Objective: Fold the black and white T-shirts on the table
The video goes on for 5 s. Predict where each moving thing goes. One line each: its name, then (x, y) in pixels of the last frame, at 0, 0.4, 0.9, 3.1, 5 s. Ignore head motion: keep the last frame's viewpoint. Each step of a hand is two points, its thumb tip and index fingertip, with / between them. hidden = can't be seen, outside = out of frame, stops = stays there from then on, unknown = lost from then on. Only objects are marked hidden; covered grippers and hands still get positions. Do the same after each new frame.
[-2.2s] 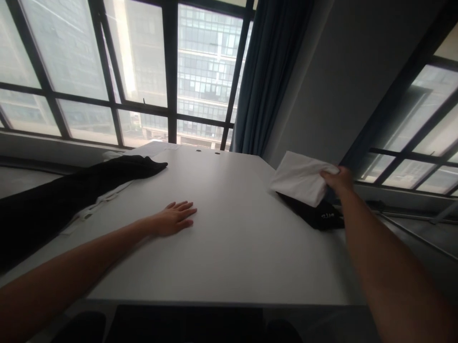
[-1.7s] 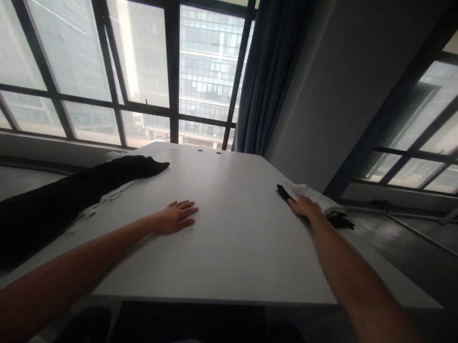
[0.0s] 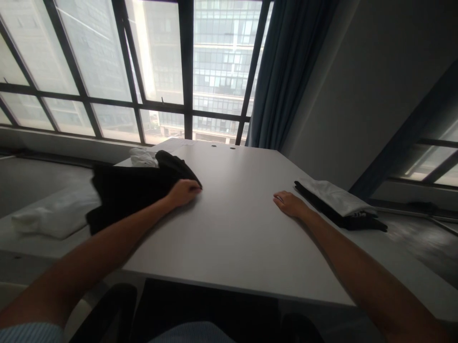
black T-shirt with pink lettering: (136, 191) (196, 198) (193, 199) (223, 187) (225, 185)
left hand: (198, 188)/(198, 189) (195, 206)/(201, 188) (180, 193)/(182, 187) (180, 172)/(172, 175) (202, 166)/(194, 162)

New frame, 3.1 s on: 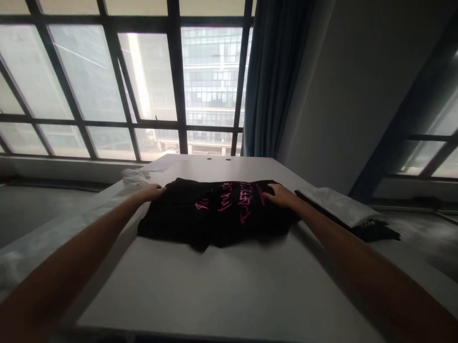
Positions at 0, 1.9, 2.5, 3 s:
left hand: (174, 192)/(166, 195) (198, 181)/(190, 177) (185, 192)/(184, 187) (143, 215)/(160, 206)
right hand: (263, 193)/(267, 185) (258, 199)/(262, 191) (263, 201)/(265, 202) (288, 212)/(293, 213)

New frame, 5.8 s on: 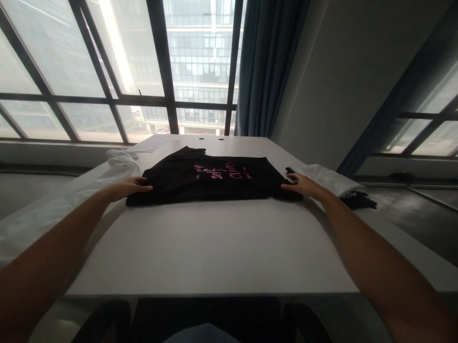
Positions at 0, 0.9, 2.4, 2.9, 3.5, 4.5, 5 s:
black T-shirt with pink lettering: (213, 178) (211, 190) (213, 188) (214, 187) (218, 188) (212, 187) (212, 188)
right hand: (282, 186)/(286, 177) (291, 194)/(291, 185) (261, 189)/(260, 182) (260, 191)/(260, 185) (258, 191)/(259, 185) (265, 186)/(267, 179) (260, 190)/(261, 184)

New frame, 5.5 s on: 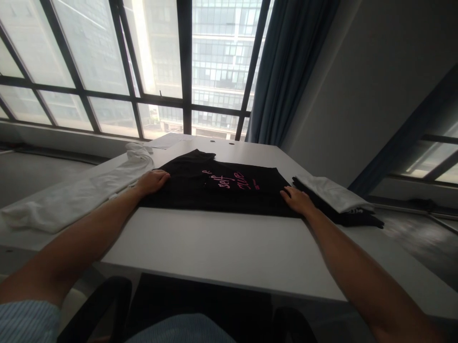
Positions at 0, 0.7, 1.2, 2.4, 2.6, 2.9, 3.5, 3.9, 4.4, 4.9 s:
black T-shirt with pink lettering: (220, 187) (217, 187) (218, 187) (226, 204) (223, 206) (226, 215) (227, 218) (219, 203) (222, 209) (221, 208)
left hand: (173, 175)/(171, 179) (213, 210)/(219, 199) (201, 213)/(201, 212) (191, 189)/(188, 190) (187, 176)/(183, 173) (196, 162)/(187, 165) (197, 158)/(196, 155) (177, 146)/(178, 138) (166, 203)/(171, 201) (161, 177)/(164, 179)
right hand: (280, 191)/(281, 187) (234, 208)/(237, 191) (286, 218)/(279, 209) (282, 199)/(287, 201) (274, 191)/(278, 190) (270, 187)/(271, 177) (273, 182)/(277, 179) (292, 190)/(287, 187) (298, 197)/(290, 195) (302, 197)/(294, 194)

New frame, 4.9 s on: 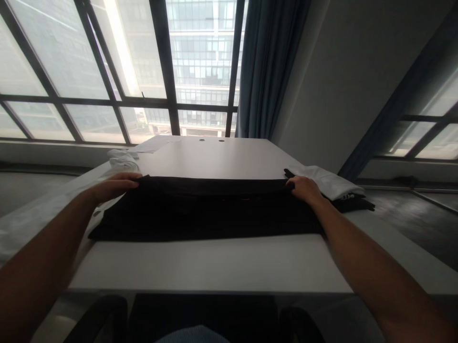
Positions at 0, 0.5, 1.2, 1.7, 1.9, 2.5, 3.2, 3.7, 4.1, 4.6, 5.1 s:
left hand: (143, 185)/(149, 185) (147, 211)/(149, 211) (150, 199)/(146, 191) (150, 184)/(153, 179) (149, 185)/(152, 175) (156, 177)/(152, 175) (156, 176)/(153, 173) (191, 197)/(191, 186) (185, 202)/(185, 188) stops
right hand: (294, 189)/(286, 186) (297, 190)/(288, 190) (237, 196)/(233, 197) (193, 207)/(186, 207) (196, 206)/(188, 208) (239, 182)/(238, 180) (246, 178)/(248, 180) (222, 191)/(221, 184) (255, 186)/(255, 180) (288, 184)/(293, 182) (289, 177)/(290, 175)

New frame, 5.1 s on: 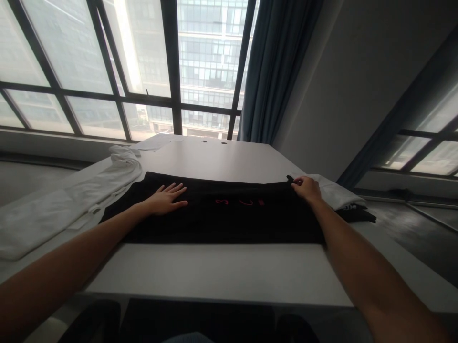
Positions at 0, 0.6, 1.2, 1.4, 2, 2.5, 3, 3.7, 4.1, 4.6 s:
black T-shirt with pink lettering: (218, 212) (217, 213) (217, 215) (215, 215) (213, 215) (213, 214) (215, 213) (233, 198) stops
left hand: (187, 202)/(186, 188) (167, 183)/(165, 178) (171, 175)/(169, 177) (168, 175)/(166, 178) (179, 188)/(177, 179) (157, 181)/(149, 177) (172, 162)/(165, 161) (197, 175)/(194, 165) unknown
right hand: (292, 184)/(293, 182) (276, 187)/(277, 186) (278, 185)/(277, 186) (282, 185)/(277, 183) (247, 191)/(248, 184) (265, 190)/(268, 184) (271, 187)/(272, 188) (281, 187)/(286, 190) (281, 190)/(285, 191) (276, 193)/(283, 199)

